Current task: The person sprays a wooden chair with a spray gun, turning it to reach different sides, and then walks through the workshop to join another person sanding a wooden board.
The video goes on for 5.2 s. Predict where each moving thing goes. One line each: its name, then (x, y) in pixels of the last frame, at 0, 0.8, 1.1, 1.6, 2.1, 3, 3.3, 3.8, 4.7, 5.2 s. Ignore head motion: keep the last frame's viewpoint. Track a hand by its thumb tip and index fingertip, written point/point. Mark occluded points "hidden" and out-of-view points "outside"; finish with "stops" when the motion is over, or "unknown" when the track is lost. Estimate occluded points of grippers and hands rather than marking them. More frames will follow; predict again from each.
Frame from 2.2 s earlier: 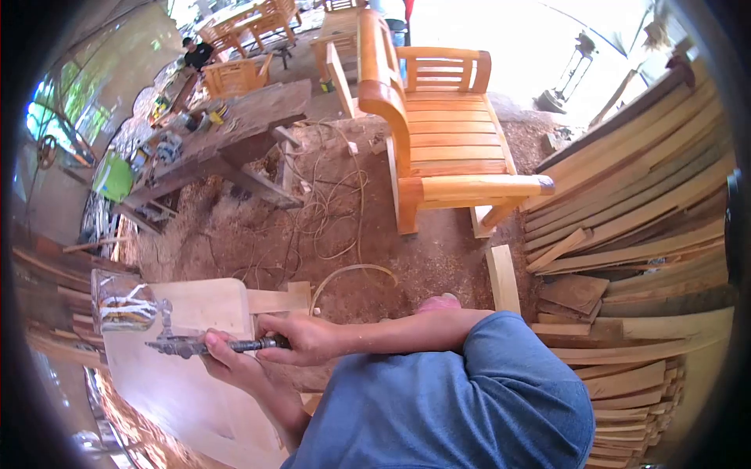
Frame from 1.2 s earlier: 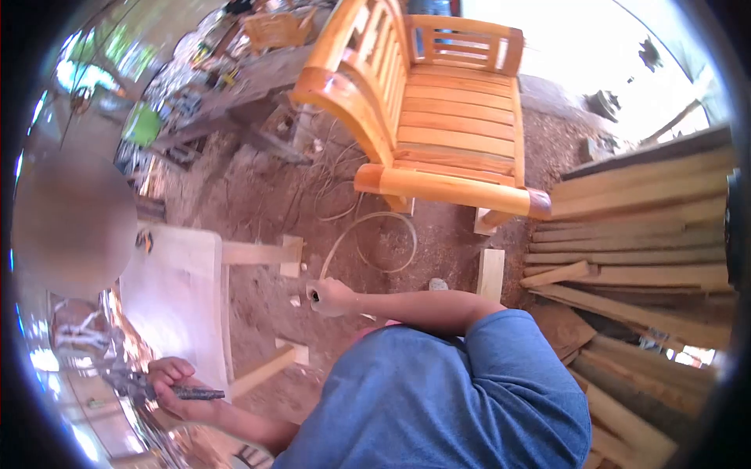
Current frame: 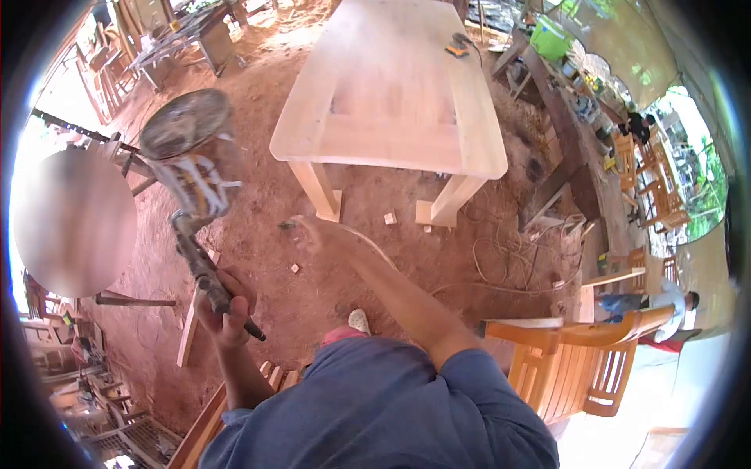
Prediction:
metal spray gun with paint cup: (191, 205) (492, 174) (574, 194) (606, 224) (609, 219) hidden hidden hidden hidden hidden
yellow air hose: (375, 247) (422, 218) (490, 198) (512, 167) (521, 176) (481, 285) (473, 293) (334, 337) (334, 337) hidden
left hand: (243, 301)/(240, 299) (479, 236)/(477, 227) (555, 234)/(549, 223) (547, 197)/(536, 192) (536, 165)/(524, 161) (507, 238)/(505, 252) (508, 228)/(503, 239) (463, 321)/(458, 330) (360, 402)/(370, 402) (302, 406)/(313, 407)
right hand: (298, 240)/(295, 218) (504, 219)/(500, 212) (574, 211)/(575, 220) (600, 222)/(597, 229) (606, 209)/(604, 215) (581, 178)/(581, 183) (561, 185)/(561, 191) (501, 200)/(505, 199) (318, 263)/(317, 265) (222, 307)/(223, 308)

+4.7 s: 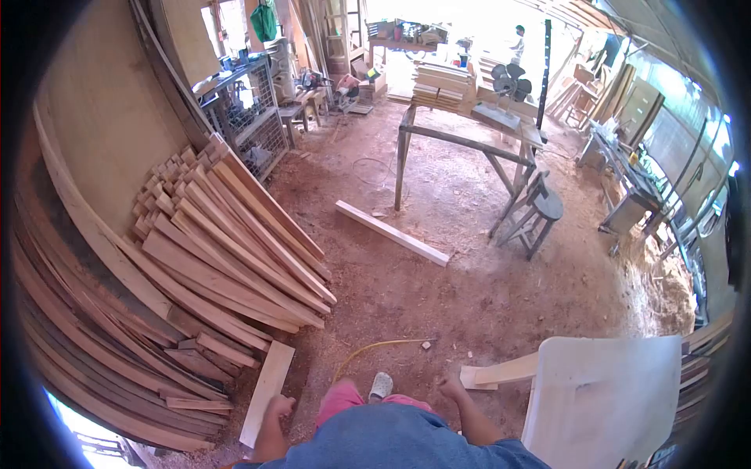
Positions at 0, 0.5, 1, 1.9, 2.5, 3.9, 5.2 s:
left hand: (293, 399)/(291, 407) (295, 342)/(293, 351) (295, 191)/(294, 200) (289, 164)/(285, 170) (307, 108)/(305, 111) (381, 70)/(378, 72) (396, 62)/(395, 63)
right hand: (441, 389)/(438, 386) (406, 287)/(404, 287) (388, 235)/(392, 239) (338, 123)/(341, 124) (367, 123)/(369, 126) (398, 71)/(398, 73) (420, 64)/(421, 66)

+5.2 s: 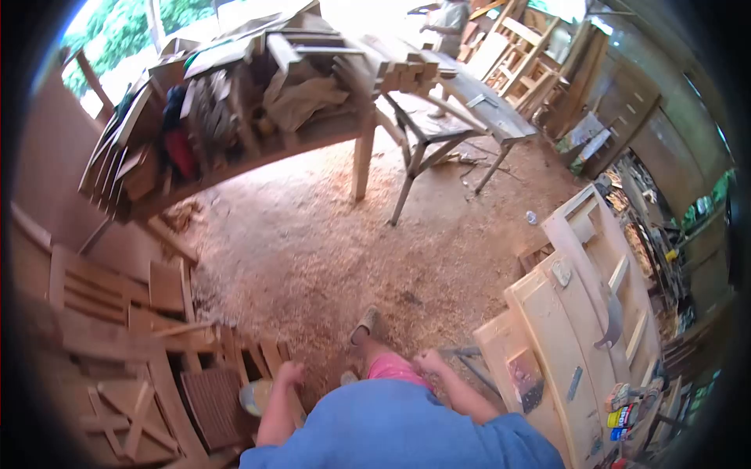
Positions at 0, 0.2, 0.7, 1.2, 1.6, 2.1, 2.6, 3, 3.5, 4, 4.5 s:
left hand: (304, 373)/(301, 372) (301, 351)/(294, 356) (328, 252)/(321, 260) (441, 165)/(437, 171) (504, 158)/(506, 162) (530, 121)/(527, 126) (512, 90)/(513, 93) (513, 104)/(510, 100) (504, 139)/(503, 142) (508, 82)/(506, 85) (491, 99)/(489, 100)
right hand: (414, 359)/(416, 363) (421, 345)/(425, 350) (407, 223)/(407, 229) (471, 196)/(469, 200) (532, 163)/(529, 163) (535, 125)/(533, 128) (537, 106)/(539, 109) (556, 158)/(558, 160) (550, 136)/(551, 137) (542, 120)/(543, 121) (505, 78)/(506, 79)

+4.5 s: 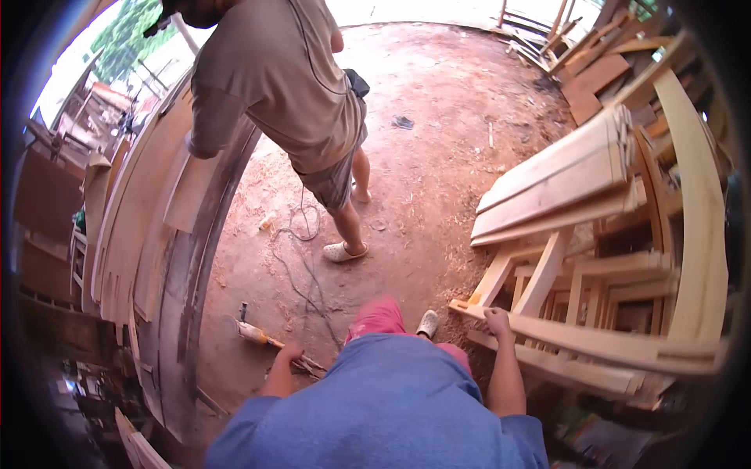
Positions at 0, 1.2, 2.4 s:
left hand: (302, 360)/(300, 355) (364, 235)/(369, 236) (484, 160)/(490, 162)
right hand: (484, 311)/(483, 316) (409, 106)/(410, 110) (327, 116)/(326, 121)

